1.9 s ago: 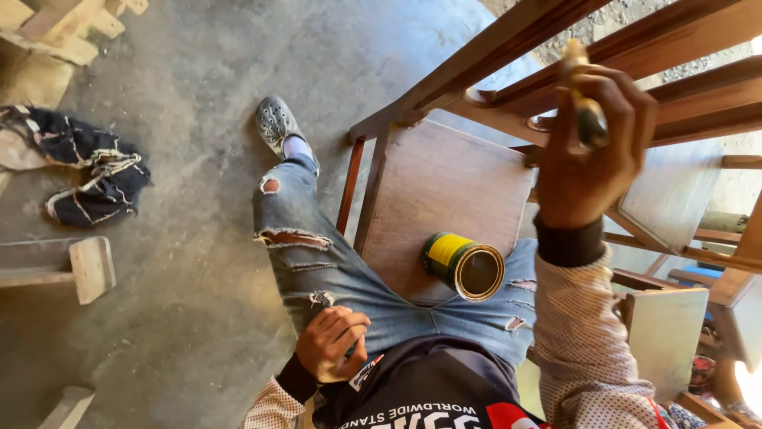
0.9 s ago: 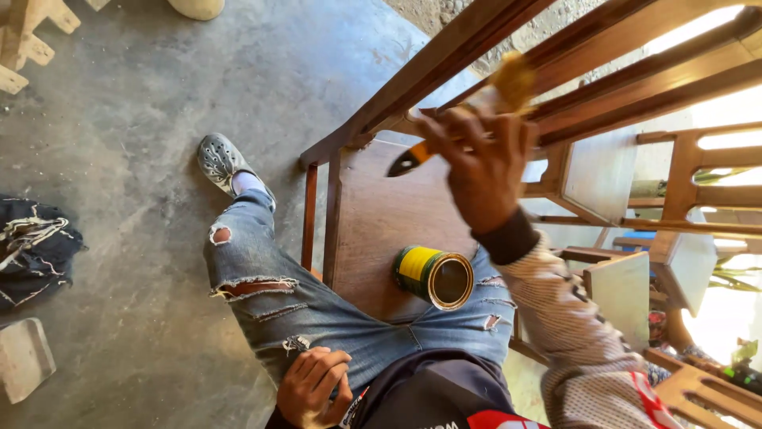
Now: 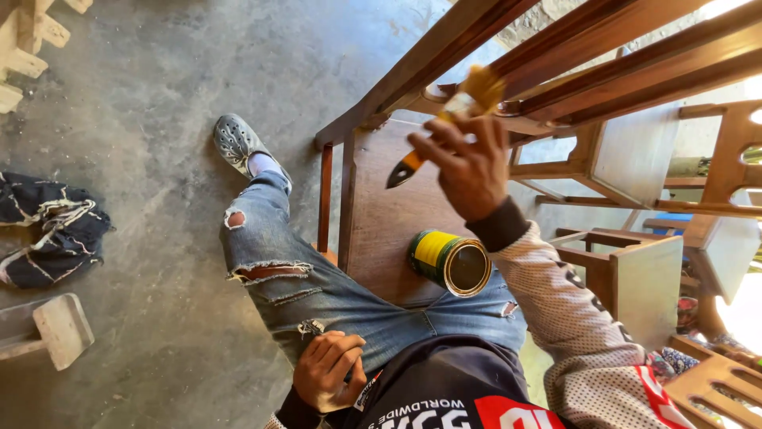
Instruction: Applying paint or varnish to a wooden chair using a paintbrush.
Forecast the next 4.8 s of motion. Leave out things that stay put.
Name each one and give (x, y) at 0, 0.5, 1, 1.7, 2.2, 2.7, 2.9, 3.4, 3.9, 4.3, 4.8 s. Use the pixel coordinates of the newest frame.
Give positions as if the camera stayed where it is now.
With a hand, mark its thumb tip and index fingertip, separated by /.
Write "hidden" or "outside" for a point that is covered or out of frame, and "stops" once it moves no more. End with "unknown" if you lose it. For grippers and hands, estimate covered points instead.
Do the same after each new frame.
orange-handled paintbrush: (446, 122) (620, 103) (564, 93) (563, 94) (600, 92) (606, 95) (517, 85) (578, 309) (517, 246) (492, 240) (521, 218)
wooden chair with varnished slatted back: (411, 155) (411, 155) (411, 155) (411, 155) (411, 155) (411, 155) (411, 155) (411, 155) (427, 172) (422, 168) (432, 167)
left hand: (361, 361)/(364, 350) (359, 355)/(362, 348) (359, 354)/(363, 347) (364, 353)/(366, 347) (363, 355)/(365, 350) (364, 355)/(367, 350) (366, 352)/(370, 347) (368, 256)/(369, 233) (333, 219)/(313, 226) (331, 223)/(317, 232) (368, 249)/(355, 259)
right hand: (439, 138)/(417, 129) (568, 72)/(590, 58) (508, 94)/(516, 77) (509, 110)/(509, 91) (554, 97)/(554, 69) (544, 107)/(547, 80) (487, 111)/(474, 93) (569, 302)/(570, 289) (501, 239)/(503, 238) (480, 234)/(480, 243) (502, 211)/(504, 212)

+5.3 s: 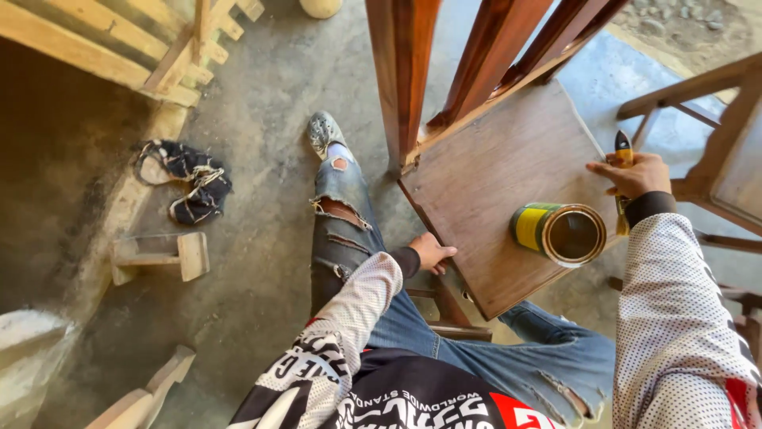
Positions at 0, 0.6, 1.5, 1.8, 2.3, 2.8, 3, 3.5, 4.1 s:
orange-handled paintbrush: (624, 173) (716, 273) (601, 212) (600, 212) (599, 210) (668, 258) (656, 257) (544, 178) (478, 142)
wooden chair with varnished slatted back: (494, 155) (501, 145) (509, 129) stops
left hand: (453, 248)/(444, 259) (459, 238)/(441, 240) (354, 189)/(352, 192) (355, 190)/(352, 193) (353, 190)/(349, 195) (346, 201)/(344, 204) stops
right hand: (597, 160)/(611, 161) (722, 262)/(715, 265) (589, 202)/(597, 210) (588, 200)/(596, 212) (584, 200)/(593, 210) (690, 261)/(679, 262) (683, 266)/(677, 262) (545, 179)/(565, 175) (467, 138)/(484, 135)

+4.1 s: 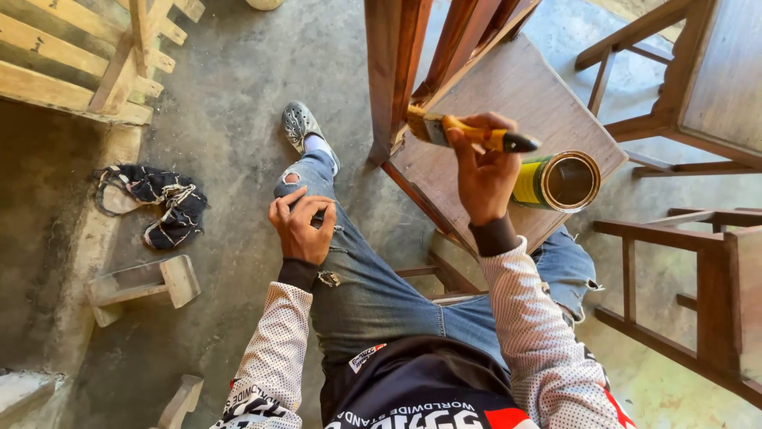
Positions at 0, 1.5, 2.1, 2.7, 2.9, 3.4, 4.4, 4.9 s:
orange-handled paintbrush: (467, 132) (454, 136) (454, 106) (459, 98) (451, 99) (451, 108) (452, 160) (465, 131)
right hand: (454, 129)/(472, 124) (445, 145)/(453, 151) (477, 122)/(475, 100) (447, 94)/(468, 83) (442, 97)/(464, 88) (435, 110)/(448, 118) (452, 154)/(469, 160) (454, 130)/(472, 136)

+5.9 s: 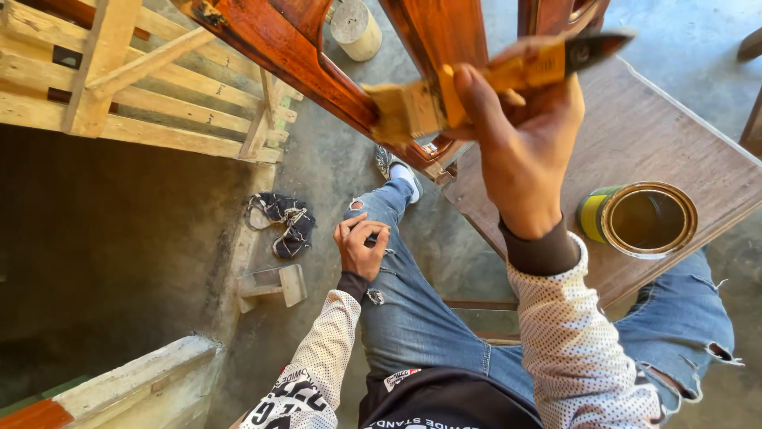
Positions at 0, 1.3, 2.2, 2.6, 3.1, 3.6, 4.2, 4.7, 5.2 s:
orange-handled paintbrush: (482, 86) (436, 99) (469, 122) (488, 91) (532, 233) (530, 250) (495, 134) (691, 273) (715, 206)
left hand: (388, 232)/(386, 238) (389, 222)/(389, 228) (388, 222)/(386, 228) (388, 225)/(388, 229) (397, 221)/(396, 229) (401, 217)/(401, 226) (395, 213)/(398, 220) (398, 216)/(400, 222) (399, 254)/(399, 235)
right hand: (470, 82)/(503, 60) (420, 132)/(461, 128) (472, 133)/(520, 139) (485, 103)/(529, 103) (526, 230)/(545, 232) (515, 249)/(528, 251) (482, 162)/(482, 165) (674, 279)/(699, 276) (729, 201)/(727, 205)

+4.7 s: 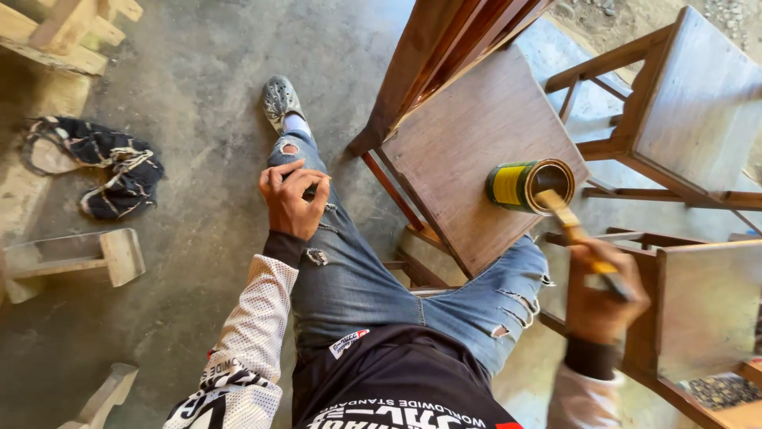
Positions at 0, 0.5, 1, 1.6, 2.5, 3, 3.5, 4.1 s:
orange-handled paintbrush: (583, 242) (590, 194) (576, 179) (588, 187) (607, 193) (614, 128) (453, 90) (519, 38)
left hand: (327, 180)/(327, 187) (325, 224)/(326, 202) (335, 241)/(340, 228) (322, 246)/(316, 218) (276, 263)/(262, 248) (262, 249)/(249, 237) (294, 167)/(289, 162) (293, 165)/(289, 161)
right hand: (571, 247)/(589, 244) (600, 191)/(596, 194) (563, 171)/(570, 176) (582, 185)/(587, 183) (644, 213)/(630, 211) (626, 147)/(636, 130) (411, 95)/(402, 86) (445, 0)/outside

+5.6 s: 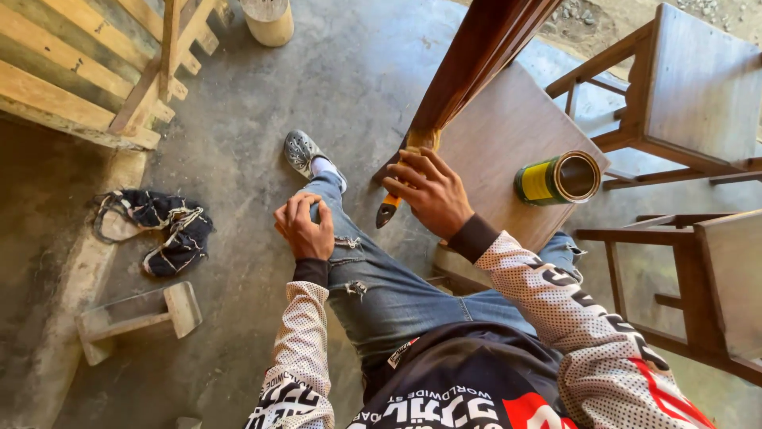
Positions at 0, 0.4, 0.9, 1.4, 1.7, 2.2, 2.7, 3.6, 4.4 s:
orange-handled paintbrush: (402, 176) (519, 137) (385, 181) (394, 174) (506, 145) (412, 184) (644, 86) (509, 135) (423, 159)
right hand: (395, 173)/(387, 176) (477, 101)/(482, 100) (378, 184)/(372, 184) (395, 183)/(383, 178) (481, 149)/(477, 131) (410, 192)/(398, 183) (564, 60)/(589, 6) (481, 156)/(471, 146) (397, 188)/(397, 173)

